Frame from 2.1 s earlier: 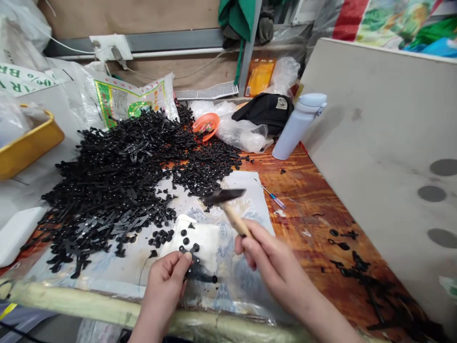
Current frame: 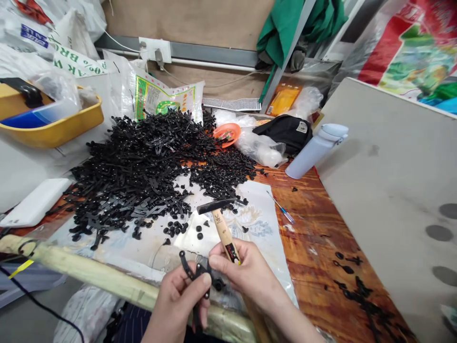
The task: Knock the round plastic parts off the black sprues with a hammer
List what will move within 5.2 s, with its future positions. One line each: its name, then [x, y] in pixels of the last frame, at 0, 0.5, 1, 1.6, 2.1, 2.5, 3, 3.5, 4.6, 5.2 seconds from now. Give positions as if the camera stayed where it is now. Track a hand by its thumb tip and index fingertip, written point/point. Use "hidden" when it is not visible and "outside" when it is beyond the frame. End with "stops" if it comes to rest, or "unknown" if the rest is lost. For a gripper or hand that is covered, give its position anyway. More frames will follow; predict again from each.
wooden-handled hammer: [231, 252] [212, 235] [237, 229] [237, 230] [239, 229] [236, 246] [245, 244] [243, 244] [236, 248] [233, 247]
black plastic branched sprue: [200, 278] [183, 269] [192, 255] [195, 253] [196, 253] [194, 254] stops
left hand: [210, 270]/[203, 289] [194, 250]/[186, 266] [205, 239]/[194, 255] [206, 237]/[196, 255] [210, 238]/[196, 252] [208, 239]/[196, 252] [206, 239]/[195, 253] [201, 239]/[191, 250] [205, 240]/[193, 253] [204, 240]/[194, 252]
right hand: [209, 256]/[214, 259] [206, 240]/[204, 246] [235, 230]/[233, 247] [235, 231]/[234, 247] [239, 229]/[236, 246] [243, 255]/[229, 231] [248, 256]/[236, 225] [246, 247]/[235, 227] [244, 257]/[229, 233] [244, 255]/[228, 229]

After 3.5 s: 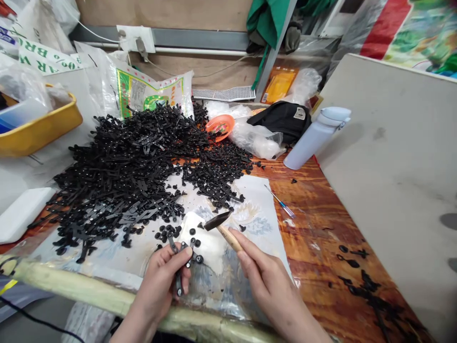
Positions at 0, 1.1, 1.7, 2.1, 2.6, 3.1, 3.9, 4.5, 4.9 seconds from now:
wooden-handled hammer: [238, 249] [230, 254] [226, 254] [222, 255] [209, 238] [205, 234] [225, 237] [234, 247] [231, 253]
right hand: [241, 252]/[229, 229] [240, 264]/[222, 238] [239, 262]/[221, 233] [235, 265]/[217, 239] [204, 250]/[200, 245] [201, 246]/[200, 246] [227, 242]/[211, 223] [240, 260]/[222, 232] [238, 265]/[219, 236]

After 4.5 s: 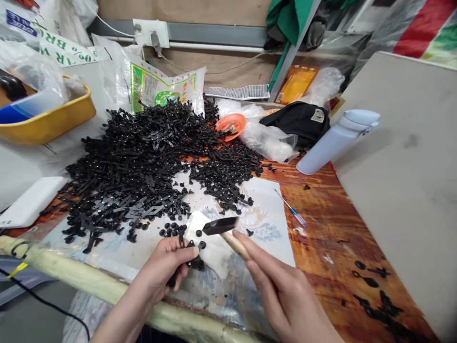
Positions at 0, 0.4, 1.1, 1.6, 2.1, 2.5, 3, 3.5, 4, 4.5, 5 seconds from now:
wooden-handled hammer: [243, 252] [239, 259] [250, 244] [213, 263] [237, 255] [215, 226] [220, 234] [222, 235] [222, 235] [222, 234] [244, 259]
black plastic branched sprue: [183, 261] [182, 261] [188, 266] [192, 315] [201, 293] [183, 273] [184, 276] [189, 273] stops
left hand: [202, 247]/[188, 260] [202, 246]/[188, 261] [206, 263]/[193, 268] outside/[189, 334] [198, 292]/[197, 280] [182, 260]/[178, 268] [183, 259]/[178, 273] [192, 259]/[185, 266] [191, 261]/[183, 268] [193, 260]/[187, 270] [192, 258]/[185, 275]
right hand: [249, 268]/[231, 236] [246, 272]/[227, 240] [232, 243]/[228, 242] [192, 284]/[199, 276] [217, 258]/[220, 259] [211, 234]/[207, 232] [209, 237]/[216, 245] [213, 239]/[220, 246] [213, 239]/[220, 246] [211, 233]/[213, 242] [249, 274]/[236, 240]

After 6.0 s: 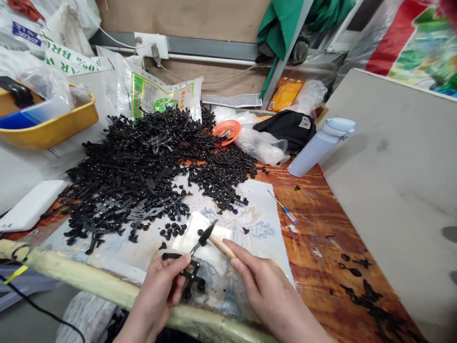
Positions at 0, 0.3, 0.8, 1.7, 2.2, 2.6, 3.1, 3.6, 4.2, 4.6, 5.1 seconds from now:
wooden-handled hammer: [231, 254] [235, 241] [221, 250] [262, 237] [265, 234] [266, 235] [257, 248] [235, 242] [260, 240] [263, 247] [264, 246]
black plastic branched sprue: [191, 269] [192, 269] [183, 256] [190, 263] stops
left hand: [192, 253]/[190, 270] [193, 250]/[192, 268] [187, 249]/[180, 267] [203, 249]/[187, 264] [206, 250]/[190, 264] [206, 251]/[189, 264] stops
right hand: [236, 264]/[223, 243] [217, 245]/[211, 238] [206, 260]/[204, 253] [232, 230]/[233, 251] [232, 232]/[234, 250] [231, 231]/[231, 248] [239, 255]/[224, 231] [239, 256]/[222, 233] [250, 251]/[238, 231] [248, 257]/[236, 234] [252, 263]/[236, 232]

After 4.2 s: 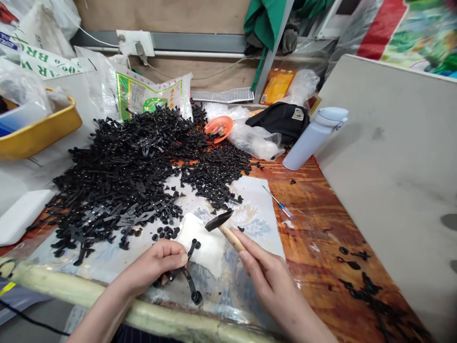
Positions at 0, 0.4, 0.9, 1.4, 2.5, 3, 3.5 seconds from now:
wooden-handled hammer: [240, 248] [245, 255] [247, 253] [226, 252] [242, 234] hidden hidden
right hand: [242, 252]/[231, 231] [241, 258]/[229, 235] [244, 266]/[227, 234] [239, 266]/[220, 239] [263, 220]/[264, 208] [174, 175]/[178, 169] [194, 244]/[188, 244]

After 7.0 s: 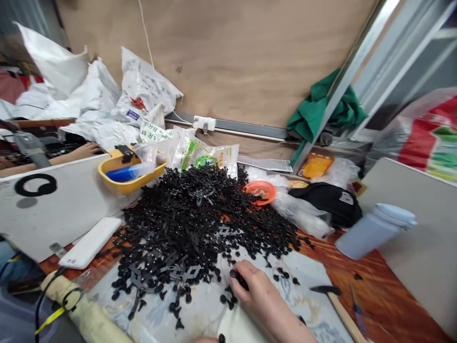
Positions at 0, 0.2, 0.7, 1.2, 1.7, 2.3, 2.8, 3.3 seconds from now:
wooden-handled hammer: [348, 322] [348, 322] outside outside stops
handful of round black plastic parts: [238, 280] [253, 305] [257, 321] stops
right hand: [236, 279]/[234, 280] [254, 309]/[248, 299] [344, 326]/[347, 327] [272, 325]/[265, 333] [278, 324]/[273, 331] [270, 341]/[261, 340] [257, 335]/outside outside

